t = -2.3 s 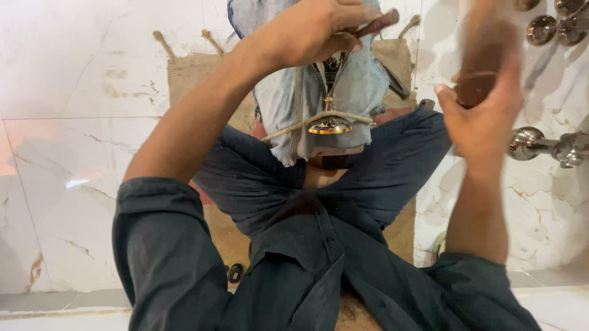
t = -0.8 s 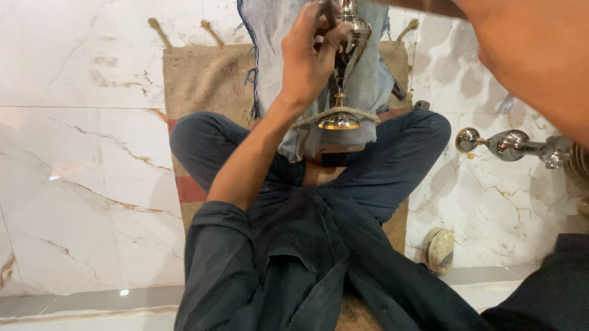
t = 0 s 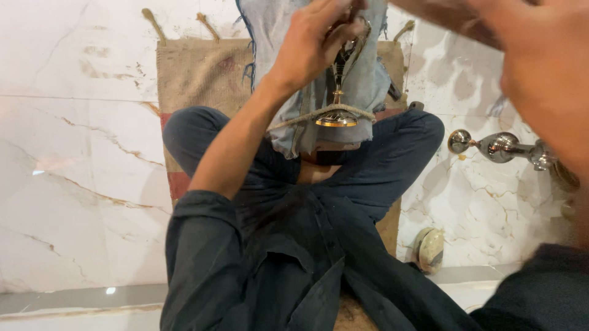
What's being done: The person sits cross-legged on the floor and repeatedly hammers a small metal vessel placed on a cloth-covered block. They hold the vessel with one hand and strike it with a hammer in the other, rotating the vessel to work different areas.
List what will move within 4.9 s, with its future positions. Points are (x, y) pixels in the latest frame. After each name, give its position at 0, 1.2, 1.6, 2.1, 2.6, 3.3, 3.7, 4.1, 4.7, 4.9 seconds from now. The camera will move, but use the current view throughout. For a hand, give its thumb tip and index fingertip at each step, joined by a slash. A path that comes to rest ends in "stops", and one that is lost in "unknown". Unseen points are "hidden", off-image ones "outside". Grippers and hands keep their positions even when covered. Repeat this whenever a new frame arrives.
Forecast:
long wooden mallet stick: (465, 18) (396, 62) (411, 71) (460, 53) (457, 30) (481, 44) (428, 84) (409, 91) (491, 46) (472, 40)
small metal chisel: (350, 14) hidden (376, 15) (369, 14) (331, 19) (350, 27) (386, 48) (347, 24) (352, 28) (343, 27)
right hand: (498, 62)/(488, 3) (369, 86)/(399, 36) (414, 101)/(438, 51) (457, 75)/(492, 29) (475, 60)/(483, 35) (494, 68)/(489, 27) (426, 111)/(475, 77) (399, 123)/(433, 82) (486, 66)/(500, 34) (488, 65)/(493, 34)

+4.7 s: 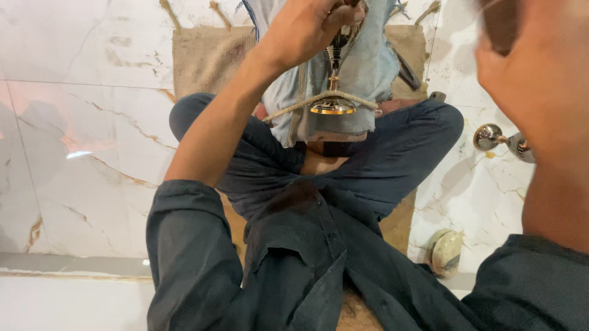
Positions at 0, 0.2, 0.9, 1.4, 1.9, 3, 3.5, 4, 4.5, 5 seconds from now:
long wooden mallet stick: (500, 23) (477, 17) (359, 48) (403, 42) (492, 37) (444, 81) (422, 21) (359, 43) (415, 81) (407, 93)
small metal chisel: (348, 9) (337, 8) hidden hidden (351, 15) hidden (329, 21) (306, 40) (287, 55) (297, 39)
left hand: (353, 14)/(353, 11) (351, 16)/(344, 11) (329, 41)/(317, 24) (324, 48)/(330, 41) (353, 29)/(349, 15) (353, 10)/(344, 6) (343, 30)/(339, 13) (332, 31)/(322, 26) (307, 59)/(286, 45) (326, 42)/(313, 23)
right hand: (496, 47)/(510, 9) (496, 45)/(500, 9) (384, 37)/(335, 12) (416, 70)/(377, 21) (516, 46)/(491, 11) (401, 112)/(453, 79) (475, 56)/(447, 20) (416, 30)/outside (368, 112)/(418, 70) (363, 125)/(417, 91)

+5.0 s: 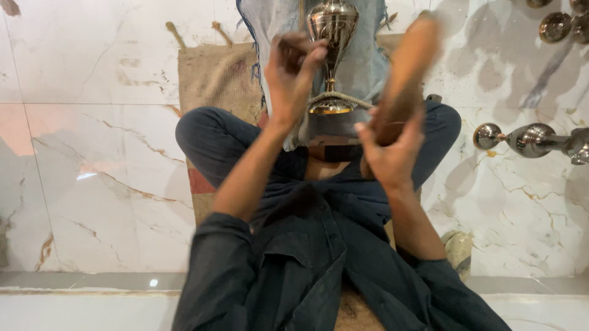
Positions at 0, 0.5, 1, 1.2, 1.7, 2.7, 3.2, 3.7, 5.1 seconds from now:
long wooden mallet stick: (401, 92) (485, 108) (425, 98) (438, 76) (406, 55) (380, 100) (470, 103) (452, 94) (414, 24)
small metal chisel: (294, 48) (371, 43) (362, 33) (308, 19) (318, 44) (299, 63) (293, 32) (372, 38) (304, 39)
left hand: (321, 49)/(309, 33) (356, 54)/(390, 38) (345, 46)/(362, 30) (334, 26)/(324, 11) (338, 41)/(330, 24) (316, 65)/(300, 50) (317, 43)/(302, 19) (359, 48)/(391, 25) (326, 43)/(308, 33)
right hand: (362, 125)/(411, 90) (432, 137)/(467, 119) (408, 138)/(439, 99) (411, 120)/(454, 65) (416, 99)/(438, 14) (351, 127)/(369, 99) (403, 123)/(465, 98) (416, 116)/(474, 92) (464, 37)/(411, 12)

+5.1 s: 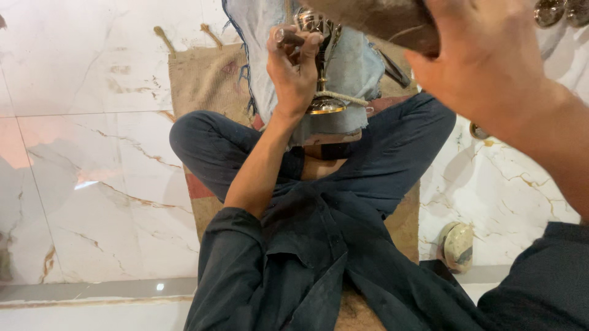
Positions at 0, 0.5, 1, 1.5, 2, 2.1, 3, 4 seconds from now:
long wooden mallet stick: (400, 20) (443, 36) (430, 68) (480, 95) (490, 92) (452, 76) (415, 32) (445, 19)
small metal chisel: (293, 39) (323, 28) (349, 25) (358, 23) (366, 21) (366, 25) (290, 33) (313, 41)
left hand: (315, 42)/(296, 32) (331, 40)/(324, 21) (346, 42)/(359, 11) unknown
right hand: (452, 30)/(397, 8) (463, 48)/(423, 16) (437, 87)/(464, 43) (417, 113)/(497, 88) (434, 104)/(518, 78) (427, 101)/(500, 64) (461, 52)/outside (478, 37)/(428, 8)

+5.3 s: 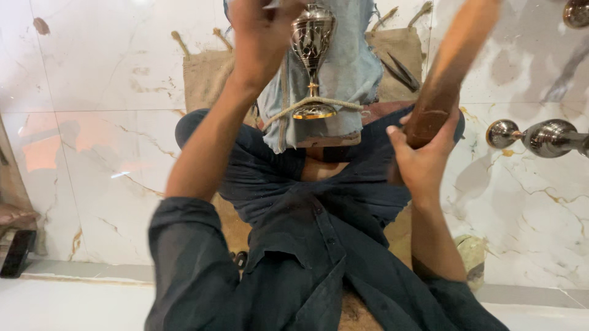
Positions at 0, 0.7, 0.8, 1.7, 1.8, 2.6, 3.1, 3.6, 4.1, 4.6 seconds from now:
long wooden mallet stick: (439, 92) (425, 78) (421, 70) (484, 21) (430, 9) (382, 5) (395, 4) (457, 8) (459, 35) (447, 81)
small metal chisel: hidden (281, 30) (336, 10) (330, 8) (318, 10) (291, 46) (298, 49) (335, 5) (338, 5) (369, 15)
left hand: (308, 8)/outside (309, 40)/(291, 16) (339, 26)/outside (332, 25)/outside (326, 22)/outside (308, 37)/(290, 26) (312, 37)/(305, 28) (339, 23)/outside (344, 19)/outside (350, 33)/(375, 6)
right hand: (389, 130)/(440, 92) (370, 115)/(426, 79) (389, 105)/(429, 59) (466, 50)/outside (468, 43)/outside (418, 14)/outside (433, 18)/outside (476, 38)/outside (457, 75)/(482, 15) (406, 109)/(464, 69)

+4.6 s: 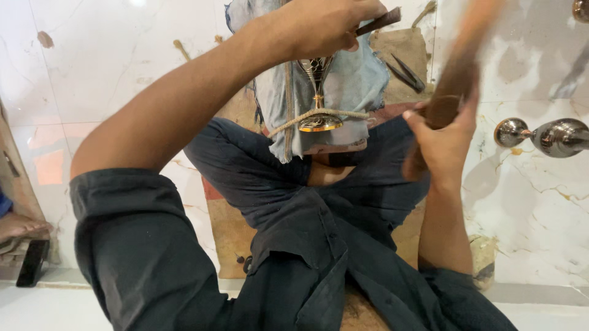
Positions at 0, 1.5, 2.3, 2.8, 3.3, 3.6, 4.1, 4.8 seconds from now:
long wooden mallet stick: (453, 87) (452, 93) (509, 45) (406, 110) (390, 169) (380, 183) (361, 209) (377, 169)
small metal chisel: (373, 24) (379, 33) (326, 23) (373, 63) (256, 67) (204, 69) (205, 66) (223, 35)
shiny engraved metal vase: (317, 70) (317, 70) (317, 70) (317, 70) (317, 70) (311, 54) (315, 52) (320, 54)
left hand: (354, 43)/(378, 15) (360, 48)/(383, 25) (337, 33)/(331, 22) (356, 66)/(368, 60) (215, 15)/(202, 3) (213, 59)/(202, 52) (213, 54)/(204, 48) (248, 36)/(228, 18)
right hand: (411, 116)/(471, 75) (408, 120)/(467, 83) (476, 71)/(500, 42) (394, 129)/(447, 113) (381, 188)/(408, 162) (332, 144)/(330, 130) (344, 124)/(344, 118) (369, 186)/(396, 152)

